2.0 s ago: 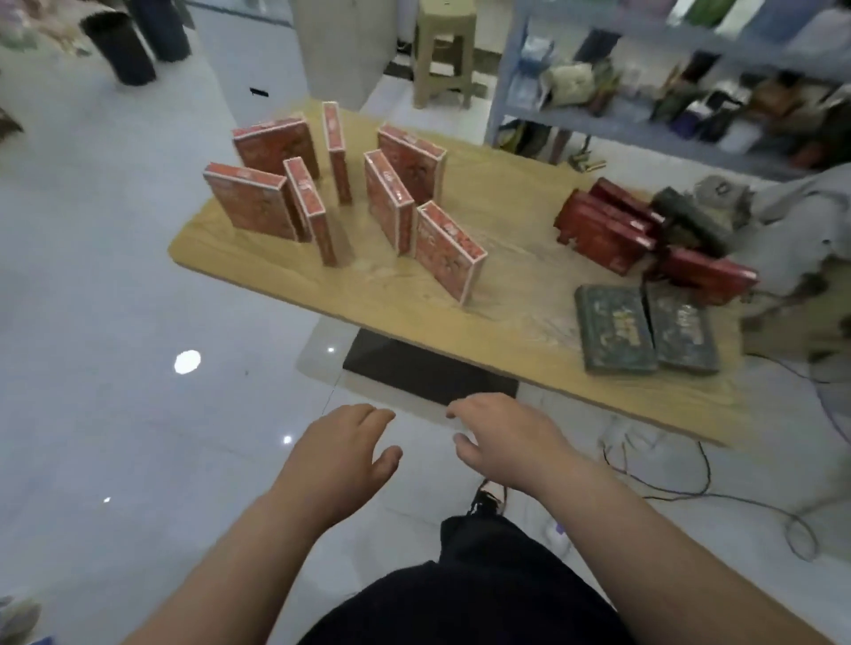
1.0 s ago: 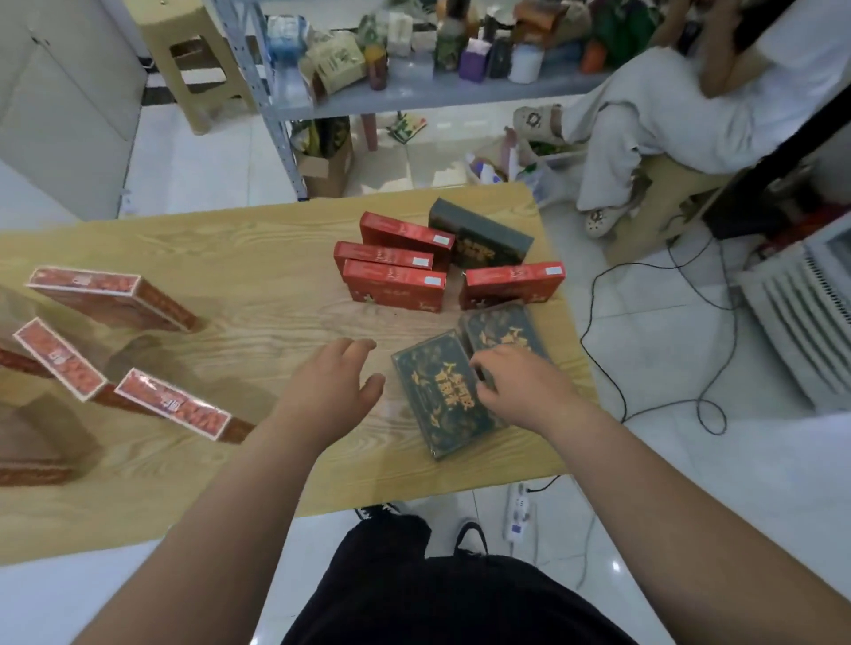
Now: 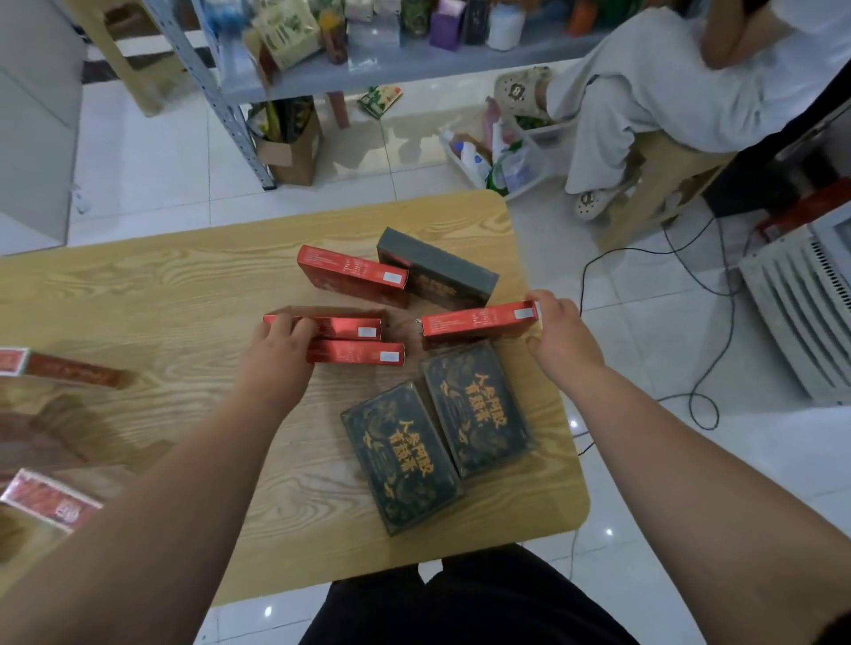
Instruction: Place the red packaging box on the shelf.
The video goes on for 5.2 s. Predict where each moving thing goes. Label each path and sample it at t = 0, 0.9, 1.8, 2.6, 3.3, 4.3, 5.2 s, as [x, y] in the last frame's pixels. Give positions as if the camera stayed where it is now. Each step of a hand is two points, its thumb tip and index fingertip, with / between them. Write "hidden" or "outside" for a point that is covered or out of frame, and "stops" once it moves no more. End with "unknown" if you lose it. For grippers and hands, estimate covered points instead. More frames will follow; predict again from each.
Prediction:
red box with gold deer: [348, 352] [270, 528] outside outside hidden hidden hidden
red box with gold deer: [479, 322] [397, 402] outside outside hidden hidden hidden
left hand: [299, 366]/[306, 341] [201, 552]/[175, 529] unknown
right hand: [532, 336]/[531, 297] [441, 370]/[438, 348] outside unknown

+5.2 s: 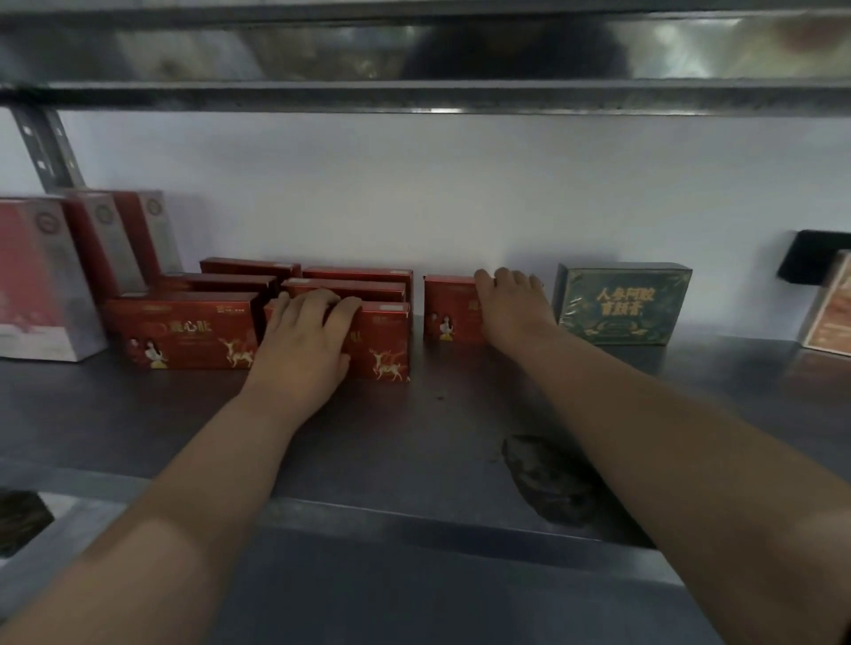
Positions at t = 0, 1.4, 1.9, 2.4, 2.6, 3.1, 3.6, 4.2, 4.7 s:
left hand: [333, 367]/[346, 305] outside unknown

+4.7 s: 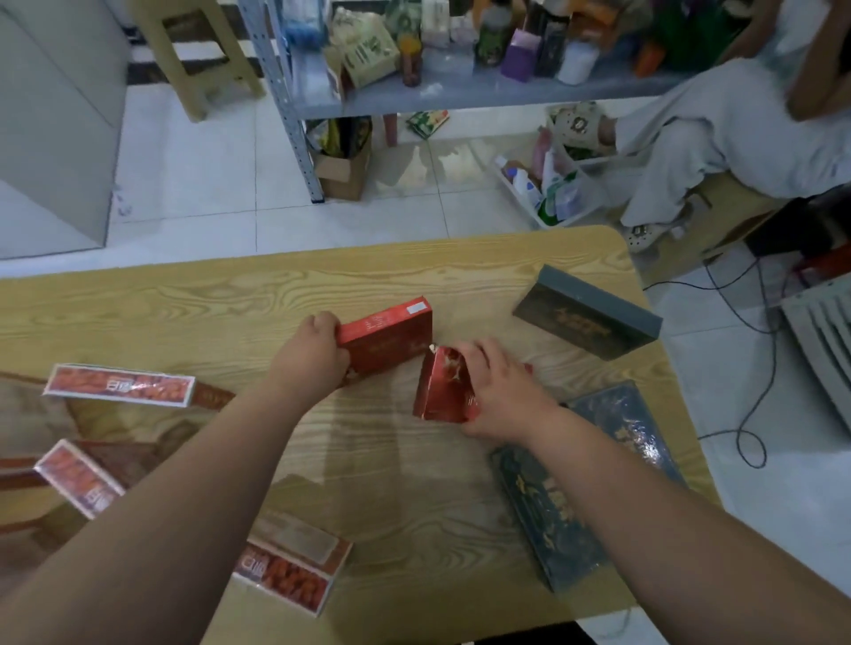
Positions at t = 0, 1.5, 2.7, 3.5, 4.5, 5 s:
red box with gold deer: [459, 386] outside hidden hidden hidden hidden
red box with gold deer: [382, 340] outside hidden hidden hidden hidden
left hand: [339, 350]/[336, 332] outside unknown
right hand: [452, 426]/[454, 343] outside unknown

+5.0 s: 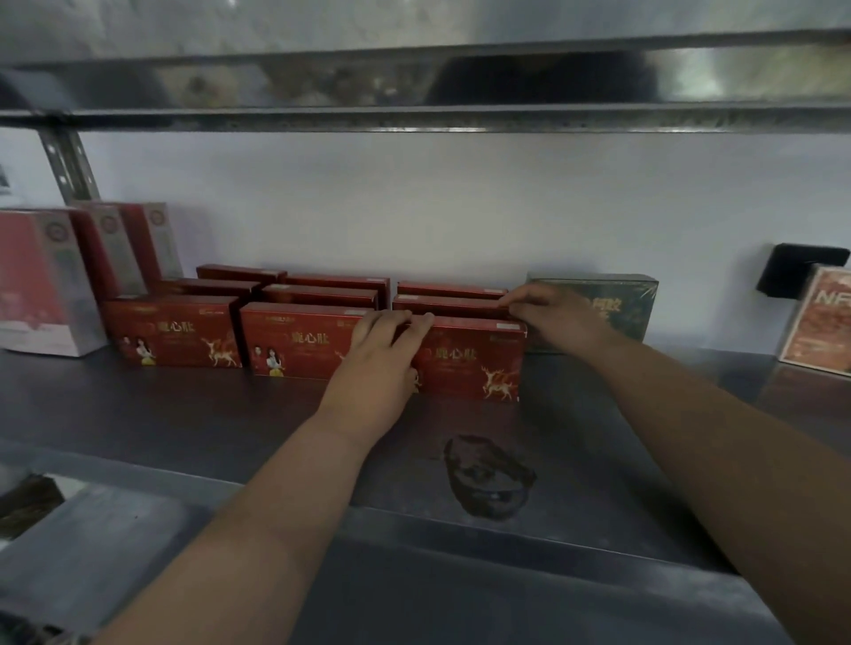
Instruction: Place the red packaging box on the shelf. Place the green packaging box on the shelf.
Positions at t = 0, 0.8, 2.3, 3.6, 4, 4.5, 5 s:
left hand: [405, 371]/[424, 313] [442, 386]/[447, 373] unknown
right hand: [513, 304]/[501, 304] [563, 363]/[544, 348] unknown

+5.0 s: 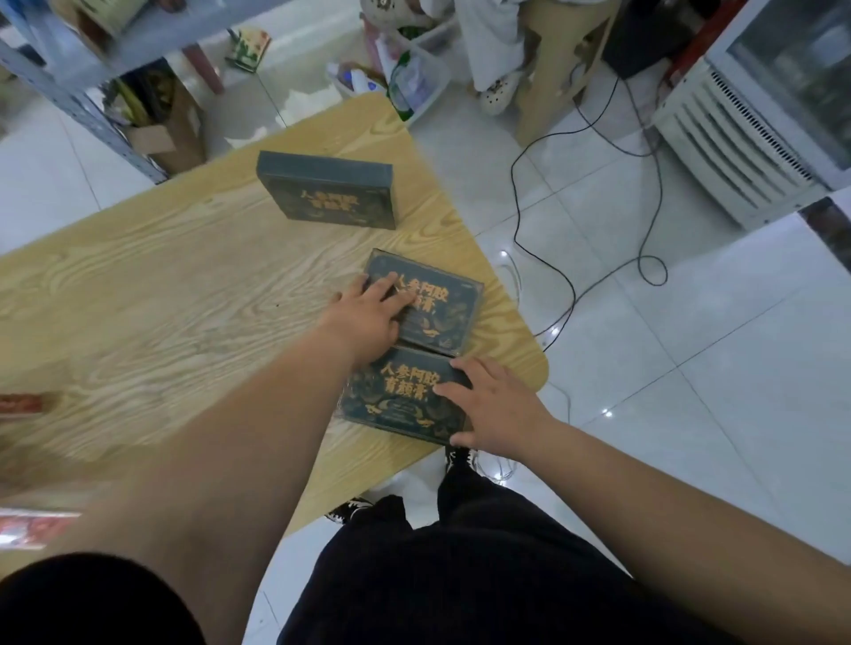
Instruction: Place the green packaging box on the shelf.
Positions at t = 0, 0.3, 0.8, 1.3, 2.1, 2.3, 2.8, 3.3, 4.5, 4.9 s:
green box with gold lettering: [408, 392] [418, 393] [406, 392] [401, 341] [413, 395] [365, 484] outside outside hidden hidden
green box with gold lettering: [420, 301] [363, 315] [275, 370] [270, 383] [315, 510] [294, 635] outside outside hidden hidden
left hand: [397, 319]/[411, 285] [345, 352]/[347, 310] [264, 430]/[253, 383] [248, 406]/[212, 390] [284, 534]/[274, 534] outside outside outside unknown
right hand: [449, 437]/[438, 380] [473, 421]/[446, 371] [420, 408]/[440, 328] [405, 356]/[451, 309] [400, 355]/[419, 335] [340, 439]/[355, 412] outside outside unknown

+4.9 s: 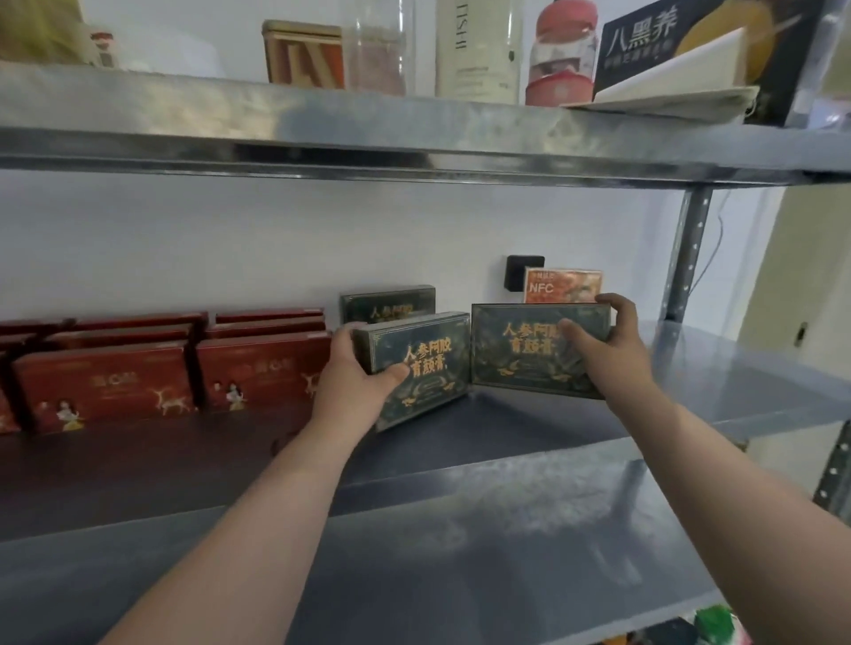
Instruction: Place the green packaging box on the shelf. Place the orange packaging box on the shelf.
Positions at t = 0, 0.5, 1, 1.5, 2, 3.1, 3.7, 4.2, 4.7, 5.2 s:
green box with gold lettering: [540, 350] [533, 329] [510, 319] [487, 314] [488, 315] [515, 330] hidden hidden hidden hidden
green box with gold lettering: [415, 367] [443, 344] [443, 335] [432, 333] [430, 333] [442, 349] hidden hidden hidden hidden
left hand: [407, 364]/[372, 326] [400, 348]/[383, 307] [418, 365]/[417, 309] [411, 362]/[408, 307] [409, 362]/[406, 307] [613, 511]/[608, 465] outside unknown
right hand: [563, 320]/[595, 298] [537, 322]/[547, 300] [508, 329]/[506, 292] [490, 320]/[486, 280] [497, 320]/[487, 280] [653, 518]/[644, 495] unknown

